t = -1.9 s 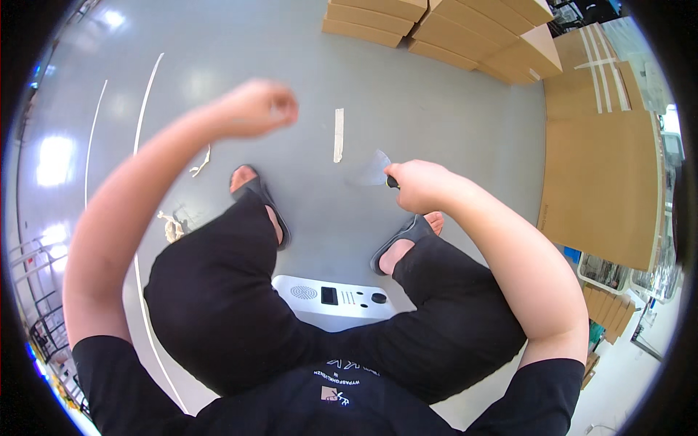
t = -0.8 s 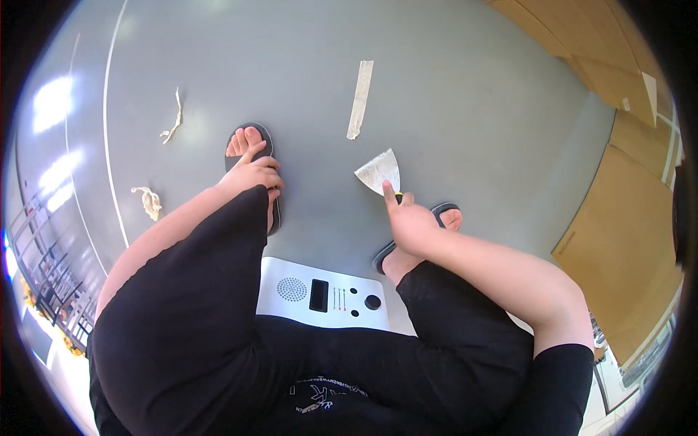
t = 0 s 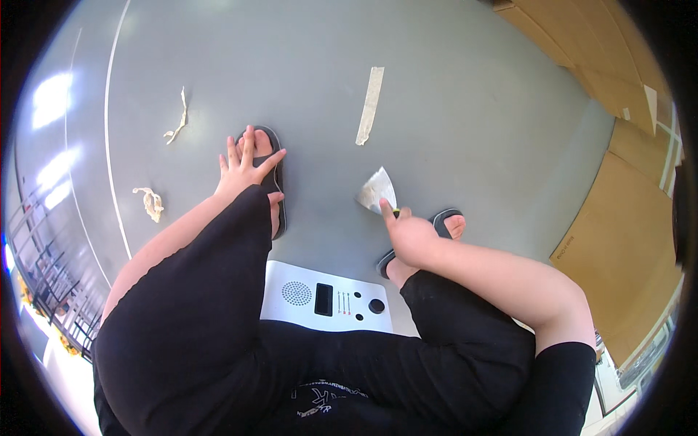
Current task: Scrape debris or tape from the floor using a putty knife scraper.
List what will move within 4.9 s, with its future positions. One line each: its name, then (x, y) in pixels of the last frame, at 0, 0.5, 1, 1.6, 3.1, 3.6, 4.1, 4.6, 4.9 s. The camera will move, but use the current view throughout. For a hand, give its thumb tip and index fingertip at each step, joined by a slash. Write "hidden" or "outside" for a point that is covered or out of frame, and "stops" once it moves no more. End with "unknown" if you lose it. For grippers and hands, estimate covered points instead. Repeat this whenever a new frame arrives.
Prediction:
putty knife with black and yellow handle: (388, 205) (384, 195) (384, 194) (395, 154) (385, 163) (388, 160) (371, 174) (356, 202) (371, 175)
right hand: (402, 231)/(386, 194) (400, 219)/(384, 182) (399, 217)/(383, 181) (408, 187)/(394, 147) (400, 198)/(391, 155) (394, 186)/(390, 147) (394, 218)/(379, 190) (369, 245)/(356, 230) (383, 220)/(375, 204)

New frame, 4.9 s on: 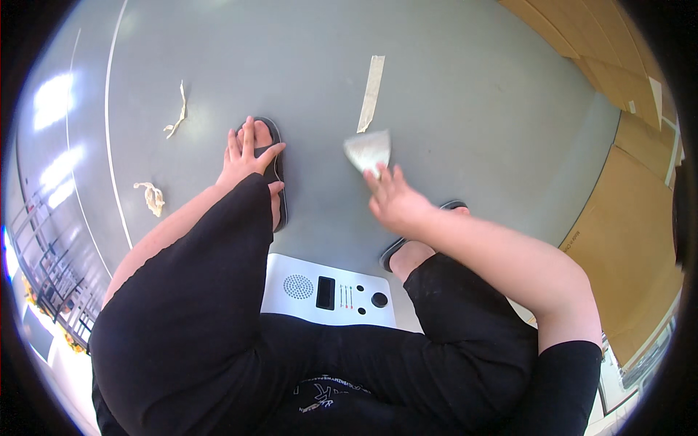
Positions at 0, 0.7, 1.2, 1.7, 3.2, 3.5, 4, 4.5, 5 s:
putty knife with black and yellow handle: (374, 168) (370, 188) (367, 202) (365, 197) (379, 148) (363, 197) (365, 179) (376, 146) (377, 141)
right hand: (386, 213)/(378, 197) (378, 228)/(369, 209) (379, 237)/(370, 221) (381, 233)/(374, 217) (388, 195)/(381, 179) (375, 233)/(367, 217) (379, 216)/(370, 200) (384, 195)/(380, 180) (387, 183)/(381, 169)

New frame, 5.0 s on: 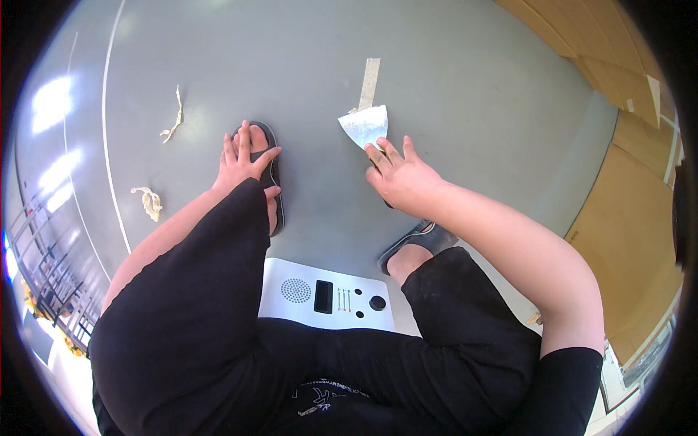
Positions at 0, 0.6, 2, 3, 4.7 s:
putty knife with black and yellow handle: (373, 143) (357, 163) (369, 167) (370, 144) (377, 148)
right hand: (384, 185)/(378, 170) (371, 206)/(364, 190) (374, 210)/(365, 192) (377, 184)/(368, 165) (390, 186)/(381, 170)

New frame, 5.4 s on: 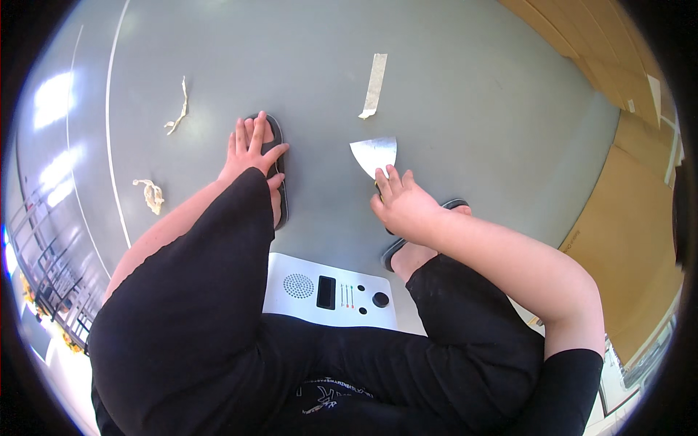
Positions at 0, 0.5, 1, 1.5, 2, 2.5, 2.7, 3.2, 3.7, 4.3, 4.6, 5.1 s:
putty knife with black and yellow handle: (380, 173) (384, 140) (385, 145) (380, 180) (378, 161) (367, 173) (383, 139) (384, 140) (381, 140) (356, 197) (370, 186) (483, 145)
right hand: (395, 204)/(385, 185) (399, 182)/(390, 164) (397, 183)/(391, 168) (389, 210)/(384, 193) (384, 198)/(377, 180) (377, 205)/(367, 188) (389, 184)/(382, 165) (396, 176)/(387, 157) (393, 175)/(385, 156) (366, 224)/(361, 210) (371, 195)/(374, 177) (505, 149)/(508, 142)

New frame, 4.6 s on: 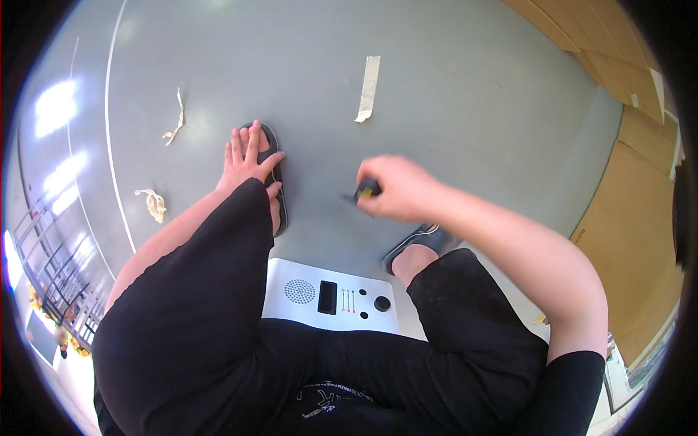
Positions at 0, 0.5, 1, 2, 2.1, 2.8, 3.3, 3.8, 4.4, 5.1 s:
putty knife with black and yellow handle: (365, 192) (483, 145) (464, 135) (400, 27) (405, 13) (414, 9) (398, 25) (406, 14) (405, 11) (415, 3)
right hand: (367, 201)/(369, 183) (504, 149)/(508, 141) (498, 121)/(502, 118) outside outside outside outside outside outside outside

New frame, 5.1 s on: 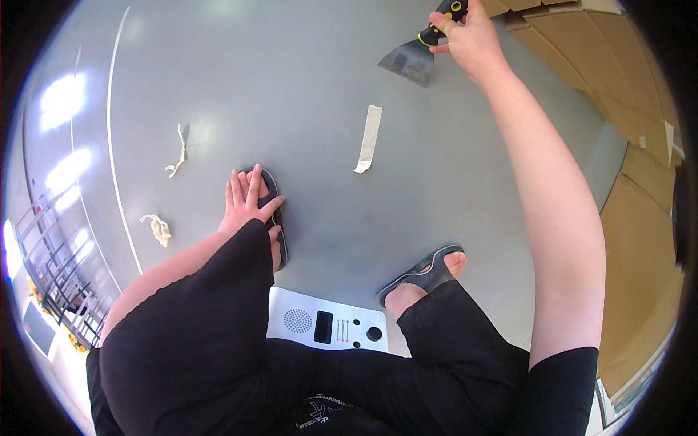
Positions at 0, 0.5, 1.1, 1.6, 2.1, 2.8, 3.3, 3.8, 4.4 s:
putty knife with black and yellow handle: (423, 43) (404, 73) (424, 47) (398, 75) (407, 50) (407, 55) (410, 63) (399, 76) (400, 76)
right hand: (425, 19)/(438, 6) (406, 41)/(418, 24) (424, 26)/(438, 14) (397, 47)/(409, 31) (409, 28)/(420, 12) (406, 36)/(415, 19) (411, 37)/(418, 21) (402, 48)/(413, 30) (406, 43)/(416, 27)

